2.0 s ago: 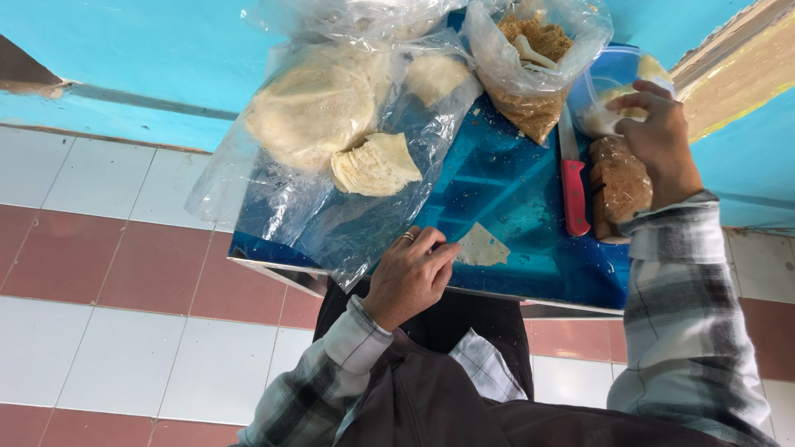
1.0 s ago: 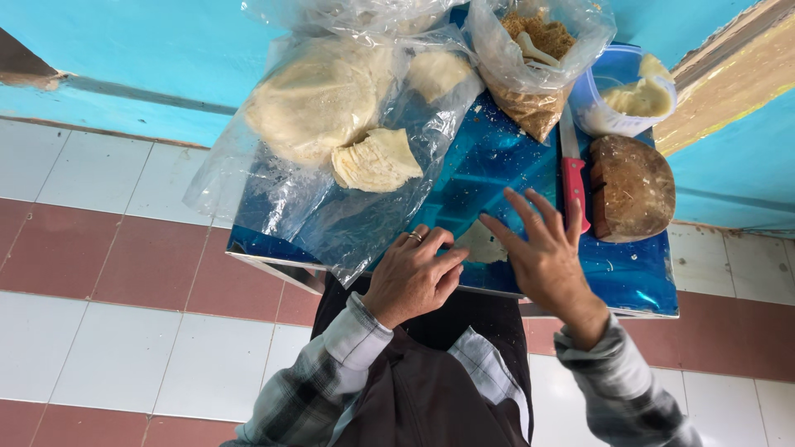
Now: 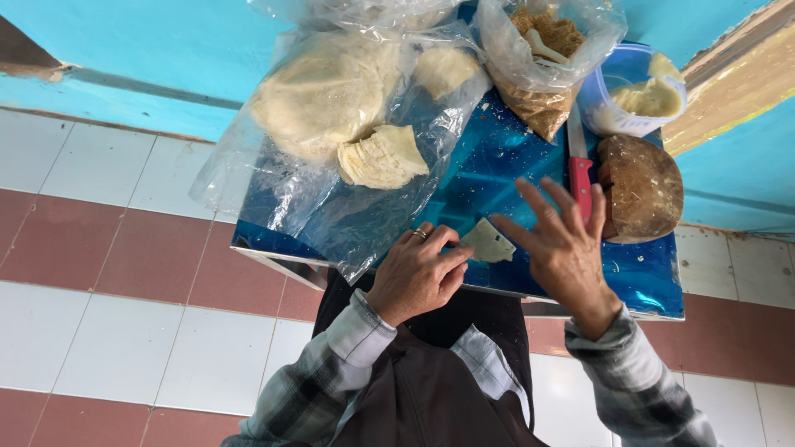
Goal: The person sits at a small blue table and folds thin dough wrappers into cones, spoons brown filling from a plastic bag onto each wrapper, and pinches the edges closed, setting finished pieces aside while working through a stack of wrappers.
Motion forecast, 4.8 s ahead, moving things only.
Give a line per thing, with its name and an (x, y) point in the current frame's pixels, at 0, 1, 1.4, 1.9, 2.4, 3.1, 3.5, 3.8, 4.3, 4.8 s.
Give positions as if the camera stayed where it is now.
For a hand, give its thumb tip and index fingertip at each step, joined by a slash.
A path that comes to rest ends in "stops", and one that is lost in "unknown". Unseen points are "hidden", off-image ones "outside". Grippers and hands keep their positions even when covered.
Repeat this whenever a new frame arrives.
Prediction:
small translucent plastic spoon: hidden hidden hidden (561, 50) (564, 57) (615, 61) (609, 192) (575, 259) (577, 269) (576, 268)
long cream plastic spoon: (545, 48) (545, 48) (564, 59) (575, 52) stops
left hand: (462, 266)/(467, 254) (492, 273)/(496, 262) (486, 260)/(491, 249) (490, 234)/(493, 222) (494, 239)/(499, 226) (513, 236)/(514, 223) (538, 241)/(532, 234) (540, 264)/(536, 262) (536, 271)/(530, 269) (533, 268)/(529, 266)
right hand: (532, 231)/(495, 216) (578, 78)/(581, 73) (601, 48)/(599, 56) (570, 61)/(583, 48) (579, 40)/(575, 38) (653, 63)/(645, 63) (646, 194)/(636, 189) (607, 258)/(604, 253) (611, 273)/(605, 266) (610, 278)/(602, 265)

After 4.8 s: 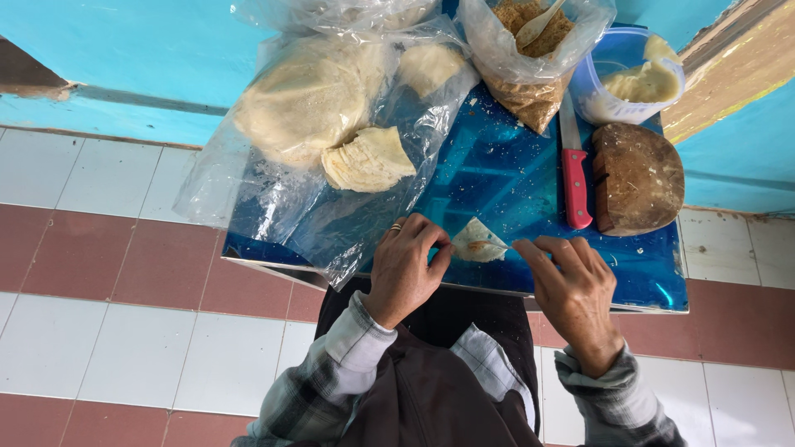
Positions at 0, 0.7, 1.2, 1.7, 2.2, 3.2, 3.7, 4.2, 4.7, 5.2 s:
small translucent plastic spoon: (492, 246) (493, 256) (485, 243) (476, 241) (482, 245) (515, 219) (518, 34) (542, 29) (489, 249) (483, 257)
left hand: (449, 248)/(441, 246) (440, 247)/(433, 246) (438, 249)/(429, 249) (437, 249)/(429, 248) (437, 249)/(429, 247) (436, 245)/(430, 243) (428, 232)/(422, 231) (428, 236)/(422, 234) (433, 252)/(425, 251) (433, 256)/(429, 256)
right hand: (530, 255)/(517, 241) (533, 257)/(527, 252) (520, 244)/(514, 238) (510, 255)/(501, 245) (517, 257)/(509, 246) (560, 227)/(549, 220) (532, 15)/(526, 17) (582, 25)/(575, 23) (524, 253)/(518, 246) (522, 283)/(504, 263)

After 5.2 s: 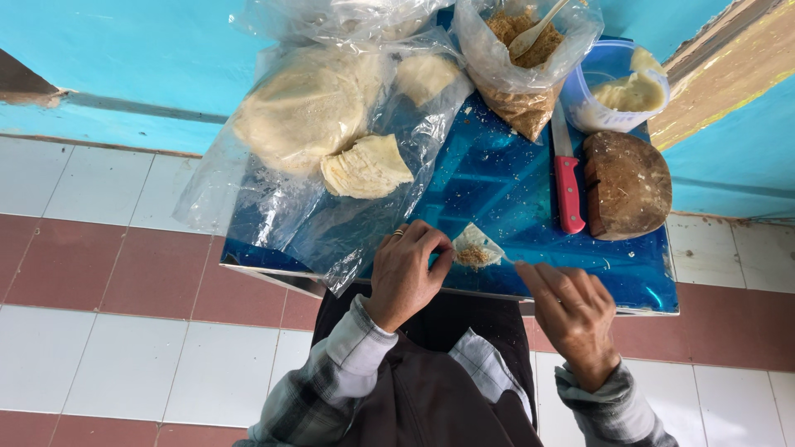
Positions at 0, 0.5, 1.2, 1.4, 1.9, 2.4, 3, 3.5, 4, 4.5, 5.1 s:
small translucent plastic spoon: (499, 253) (523, 55) hidden hidden hidden hidden hidden hidden hidden hidden hidden
left hand: (448, 254)/(444, 253) (447, 250)/(441, 249) (448, 267)/(440, 259) (447, 267)/(441, 265) (469, 268)/(465, 254) (469, 274)/(469, 265) (470, 270)/(471, 261) (468, 256)/(468, 251) (469, 248)/(466, 230) (469, 249)/(464, 240) (470, 258)/(466, 252)
right hand: (538, 279)/(522, 258) (545, 49)/(520, 32) (493, 263)/(500, 257) (497, 265)/(503, 260) (483, 266)/(490, 256) (490, 278)/(489, 257) (487, 266)/(487, 255) (478, 262)/(485, 251) (480, 263)/(484, 255) (480, 266)/(481, 254) (476, 252)/(482, 239)

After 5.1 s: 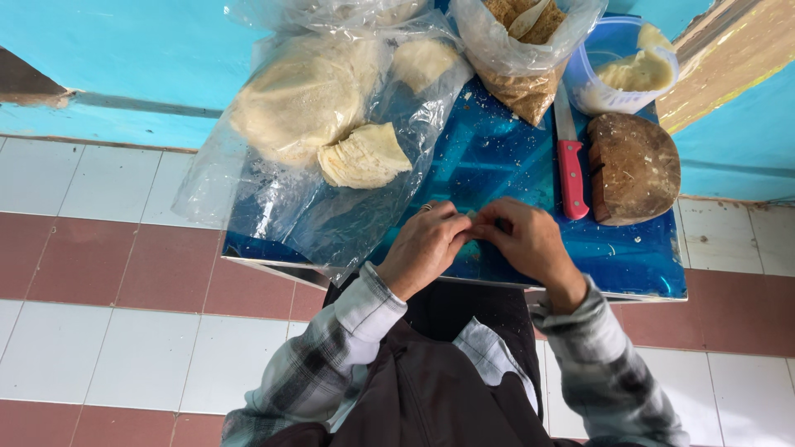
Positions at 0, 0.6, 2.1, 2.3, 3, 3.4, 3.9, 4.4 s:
thin triangular dough wrapper: (472, 223) (475, 219) (447, 55) hidden hidden hidden hidden hidden
thin triangular dough wrapper: hidden hidden hidden hidden (378, 142) (369, 135) (379, 141) (477, 160)
left hand: (470, 236)/(466, 230) (467, 227)/(464, 220) (440, 64)/(434, 54) unknown
right hand: (476, 230)/(482, 217) (478, 222)/(483, 213) (572, 226)/(571, 214) (582, 229)/(580, 217) (389, 156)/(390, 141) (373, 141)/(373, 139) (379, 128)/(380, 132) (469, 155)/(463, 147)

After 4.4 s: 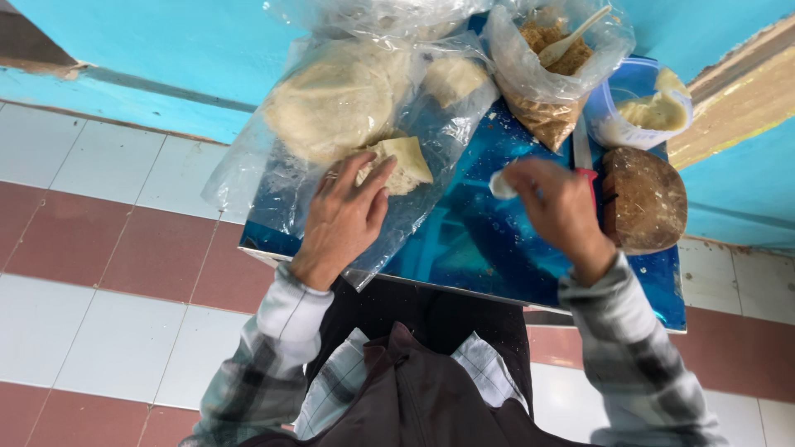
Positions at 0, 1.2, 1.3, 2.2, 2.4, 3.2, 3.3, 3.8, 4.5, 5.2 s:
thin triangular dough wrapper: (503, 185) (477, 232) stops
left hand: (386, 194)/(395, 161) (454, 271)/(468, 247) (453, 272)/(467, 248) (449, 265)/(462, 247) (449, 265)/(463, 247) (444, 264)/(456, 247) (443, 263)/(456, 247) (440, 262)/(451, 246) (441, 260)/(454, 243) (407, 184)/(408, 178)
right hand: (508, 182)/(502, 174) (488, 307)/(492, 260) (497, 287)/(496, 241) (463, 318)/(475, 268) (480, 307)/(491, 260) (465, 201)/(465, 165) (455, 193)/(456, 161) (467, 226)/(468, 190) (463, 184)/(469, 147) (453, 214)/(452, 173)

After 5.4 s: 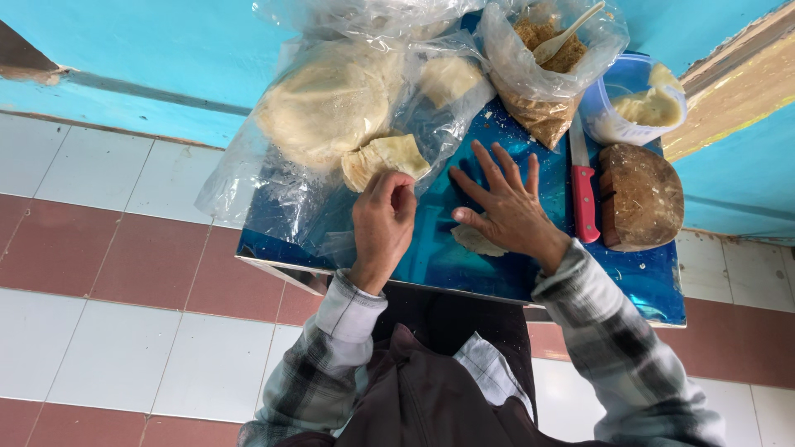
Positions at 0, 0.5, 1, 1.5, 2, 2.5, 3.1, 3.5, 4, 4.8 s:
left hand: (408, 186)/(408, 183) (406, 186)/(407, 183) (403, 187)/(404, 184) (462, 252)/(460, 245) (449, 242)/(456, 230) (423, 217)/(423, 197) (403, 194)/(400, 191) (403, 195)/(399, 195) (445, 236)/(445, 219) (464, 243)/(467, 226)
right hand: (453, 219)/(450, 173) (433, 270)/(428, 213) (435, 263)/(427, 215) (478, 302)/(480, 246) (481, 219)/(479, 181) (465, 231)/(466, 187) (433, 263)/(432, 211) (401, 317)/(405, 249) (475, 299)/(482, 244) (580, 22)/(582, 20)

